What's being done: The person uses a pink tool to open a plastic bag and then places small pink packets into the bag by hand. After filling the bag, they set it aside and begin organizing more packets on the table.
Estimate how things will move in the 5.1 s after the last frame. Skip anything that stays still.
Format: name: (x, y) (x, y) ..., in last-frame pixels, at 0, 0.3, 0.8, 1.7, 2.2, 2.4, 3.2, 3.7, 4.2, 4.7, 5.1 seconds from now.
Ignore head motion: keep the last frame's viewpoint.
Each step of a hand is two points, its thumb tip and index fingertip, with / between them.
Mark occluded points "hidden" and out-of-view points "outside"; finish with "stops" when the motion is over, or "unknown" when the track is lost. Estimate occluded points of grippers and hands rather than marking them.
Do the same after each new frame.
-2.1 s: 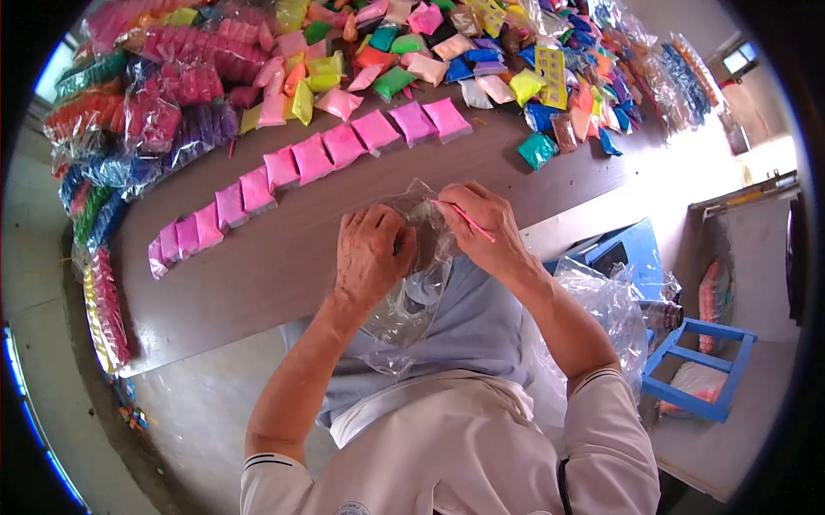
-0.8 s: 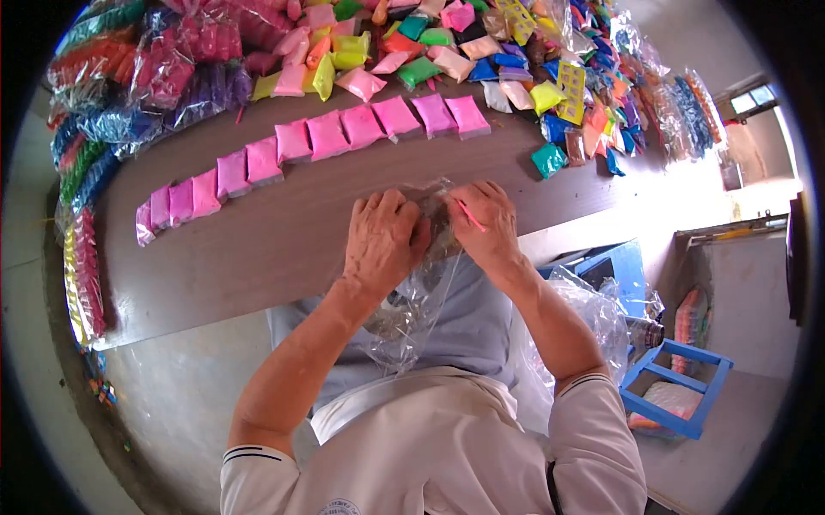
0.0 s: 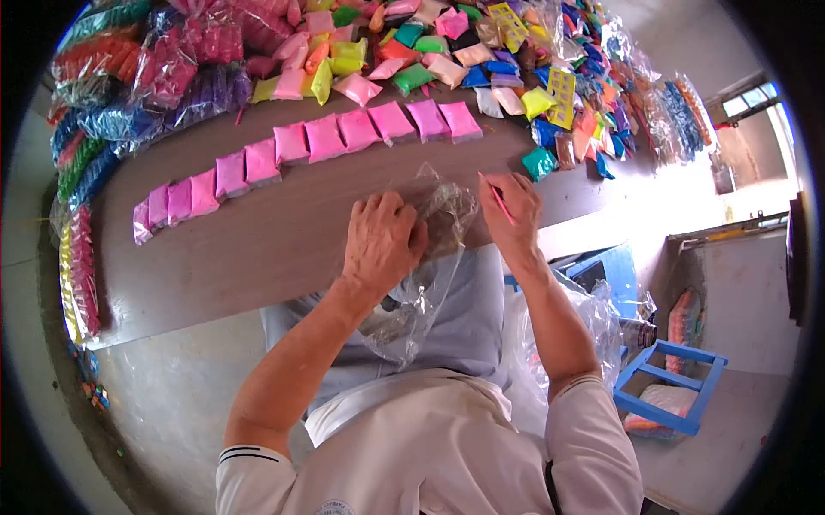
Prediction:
thin pink tool: (498, 200) (469, 211) (505, 190) (482, 205) (482, 197) (535, 181) (478, 157) (494, 178) (482, 184) (457, 190) (454, 190)
left hand: (417, 225)/(405, 230) (419, 229)/(408, 233) (420, 228)/(409, 230) (418, 227)/(410, 229) (418, 228)/(409, 230) (420, 227)/(410, 229) (422, 221)/(410, 228) (433, 200)/(406, 212) stops
right hand: (484, 181)/(487, 185) (450, 201)/(457, 203) (483, 181)/(489, 184) (474, 187)/(471, 178) (469, 186)/(466, 178) (512, 170)/(507, 172) (454, 176)/(449, 191) (462, 183)/(456, 185) (452, 192)/(455, 200) (439, 178)/(443, 179) (436, 187)/(439, 184)

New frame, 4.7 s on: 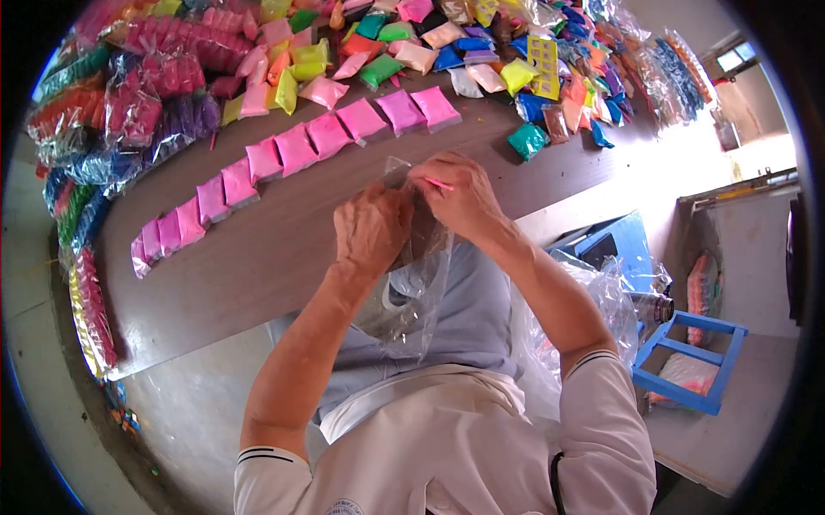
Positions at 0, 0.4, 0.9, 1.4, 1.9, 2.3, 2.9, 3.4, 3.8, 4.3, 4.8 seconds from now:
clear plastic bag: (415, 261) (415, 261) (415, 259) (411, 262) (412, 261) (418, 257) (416, 256) (413, 247) (399, 242) (398, 246) (392, 247)
thin pink tool: (437, 183) (434, 184) (454, 157) (432, 197) (437, 190) (524, 163) (461, 305) (439, 306) (439, 268) (473, 235) (449, 239)
left hand: (406, 195)/(391, 210) (406, 197)/(392, 211) (406, 198)/(393, 213) (406, 200)/(395, 212) (405, 200)/(395, 211) (407, 197)/(393, 212) (404, 198)/(389, 216) (397, 191)/(380, 213) (404, 211)/(371, 215) (399, 235)/(380, 225) (396, 236)/(380, 225)
right hand: (416, 174)/(421, 173) (414, 183)/(416, 180) (438, 153)/(443, 151) (417, 189)/(422, 187) (418, 185)/(422, 181) (489, 153)/(492, 156) (426, 303)/(434, 296) (416, 296)/(423, 291) (403, 273)/(413, 265) (439, 226)/(450, 222) (428, 216)/(433, 218)

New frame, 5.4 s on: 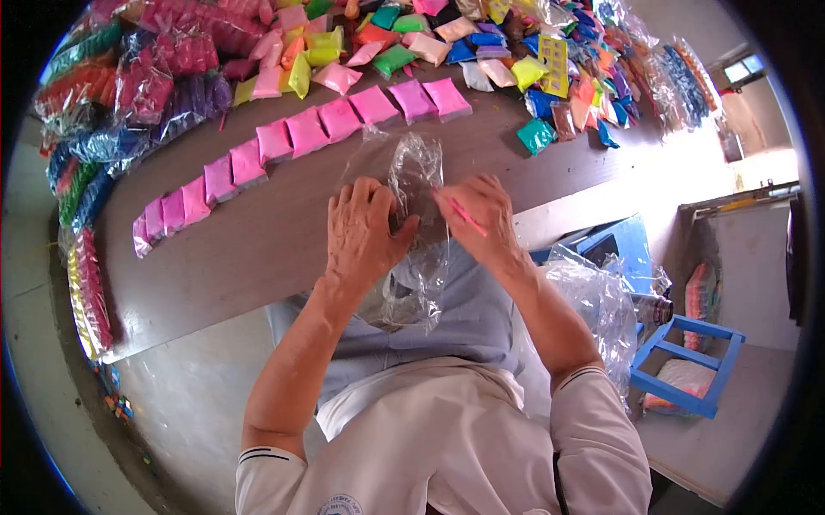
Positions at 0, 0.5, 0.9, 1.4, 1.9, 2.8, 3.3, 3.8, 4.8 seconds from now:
clear plastic bag: (404, 232) (408, 231) (408, 232) (403, 231) (384, 236) (361, 246) (364, 243) (403, 230) (407, 224)
thin pink tool: (464, 214) (524, 186) (467, 189) (464, 213) (588, 212) (483, 122) stops
left hand: (404, 222)/(390, 212) (404, 220)/(390, 214) (396, 212)/(385, 215) (394, 215)/(382, 221) (372, 216)/(361, 226) (311, 207)/(314, 230) (237, 301)/(277, 321) (330, 323)/(347, 335) (331, 283)/(352, 283)
right hand: (441, 197)/(445, 198) (498, 162)/(502, 167) (450, 179)/(458, 184) (442, 191)/(450, 187) (570, 190)/(571, 194) (418, 210)/(419, 202) (408, 205)/(413, 204) (468, 187)/(467, 177) (473, 261)/(476, 262)

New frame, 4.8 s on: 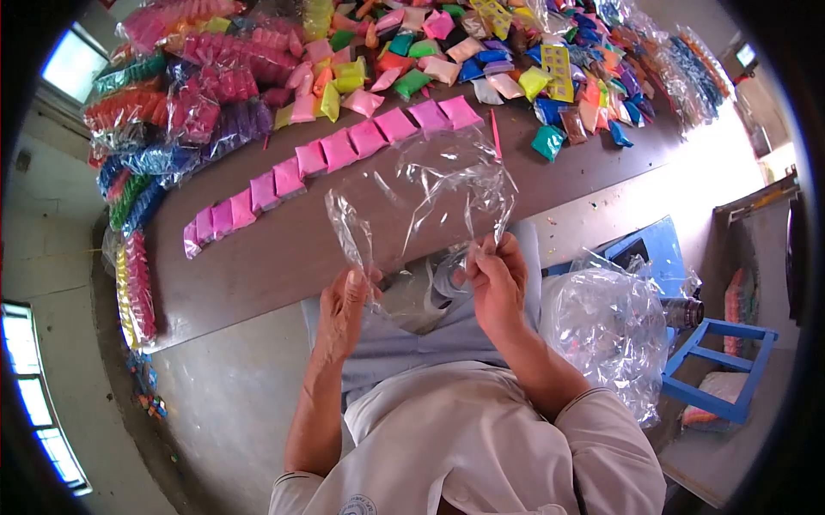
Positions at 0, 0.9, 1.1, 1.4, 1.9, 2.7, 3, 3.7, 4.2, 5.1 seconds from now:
clear plastic bag: (420, 221) (394, 232) (404, 219) (409, 212) (395, 218) (382, 200) (385, 211) (372, 217) (370, 233) (378, 218)
left hand: (353, 271)/(376, 277) (369, 253)/(361, 258) (366, 245)/(359, 254) (343, 250)/(344, 258) (322, 255)/(327, 257) (300, 248)/(290, 250) (327, 246)/(312, 242) (298, 251)/(306, 260) (280, 254)/(294, 257) (290, 232)/(308, 255)
right hand: (481, 253)/(484, 254) (459, 275)/(449, 269) (458, 263)/(456, 266) (474, 215)/(471, 215) (458, 186)/(459, 184) (474, 177)/(465, 162) (451, 171)/(446, 162) (453, 185)/(463, 192) (473, 189)/(482, 184) (452, 201)/(467, 181)

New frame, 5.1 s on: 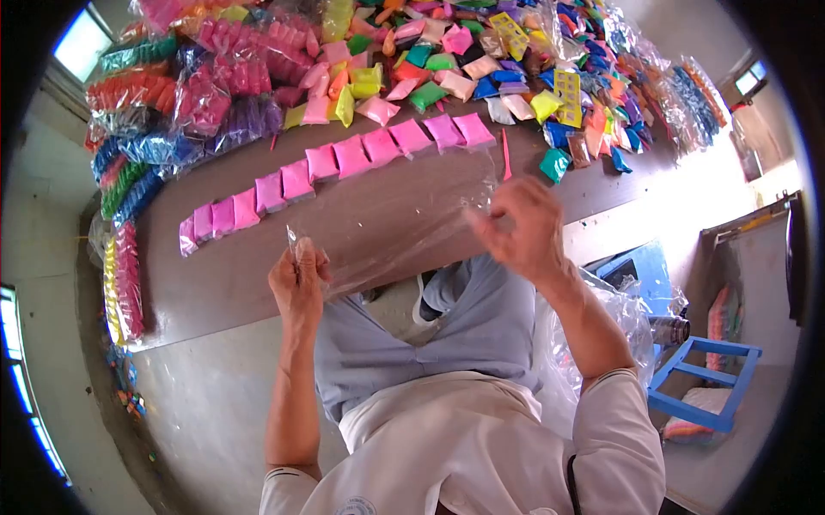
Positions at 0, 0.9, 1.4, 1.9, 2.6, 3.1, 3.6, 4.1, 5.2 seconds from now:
small pink packet: (474, 131) (474, 131) (474, 131) (474, 131) (474, 131) (462, 109) (462, 120) (462, 131) (439, 162)
small purple-pink packet: (443, 133) (443, 133) (443, 133) (443, 133) (443, 133) (443, 130) (438, 133) (449, 150) (440, 141)
left hand: (303, 238)/(318, 263) (295, 245)/(307, 268) (321, 255)/(316, 260) (311, 242)/(318, 249) (294, 259)/(309, 267) (301, 262)/(316, 273) (309, 253)/(320, 268) (313, 257)/(324, 273) (310, 265)/(323, 279)
right hand: (471, 219)/(487, 200) (473, 230)/(476, 225) (477, 242)/(476, 235) (405, 275)/(387, 258) (516, 143)/(507, 145) (471, 124)/(457, 100) (436, 147)/(424, 120) (450, 137)/(442, 119) (450, 145)/(447, 135)

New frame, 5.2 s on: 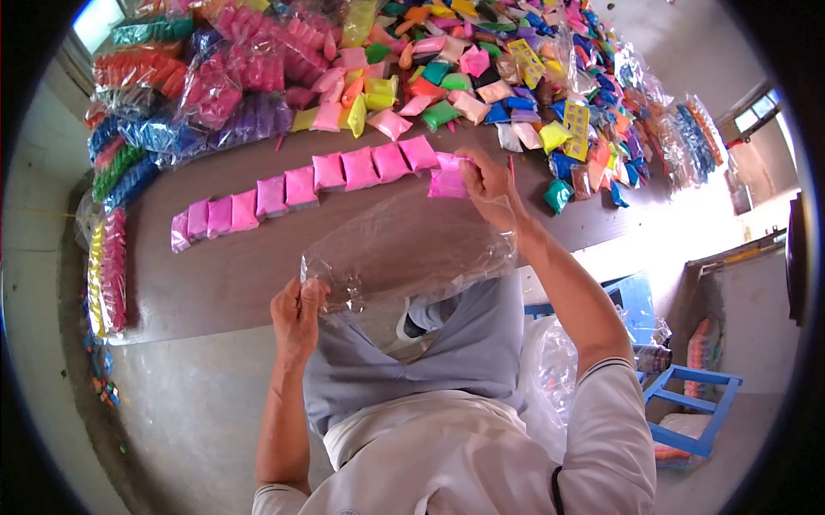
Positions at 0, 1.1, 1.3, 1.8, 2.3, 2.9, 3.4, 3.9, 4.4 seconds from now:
small pink packet: (449, 184) (460, 203) (459, 202) (458, 206) (475, 176) (469, 182) (459, 189) (457, 190) (499, 163)
small purple-pink packet: (451, 164) (452, 181) (454, 182) (449, 193) (471, 163) (465, 164) (459, 160) (456, 171) (505, 146)
left hand: (311, 278)/(322, 293) (317, 279)/(325, 296) (318, 278)/(325, 294) (320, 279)/(324, 295) stops
right hand: (461, 168)/(458, 158) (458, 225)/(454, 183) (461, 218)/(461, 185) (470, 217)/(455, 192) (474, 164)/(475, 170) (473, 177)/(477, 177) (457, 185)/(466, 141) (454, 199)/(454, 146) (493, 155)/(509, 132)

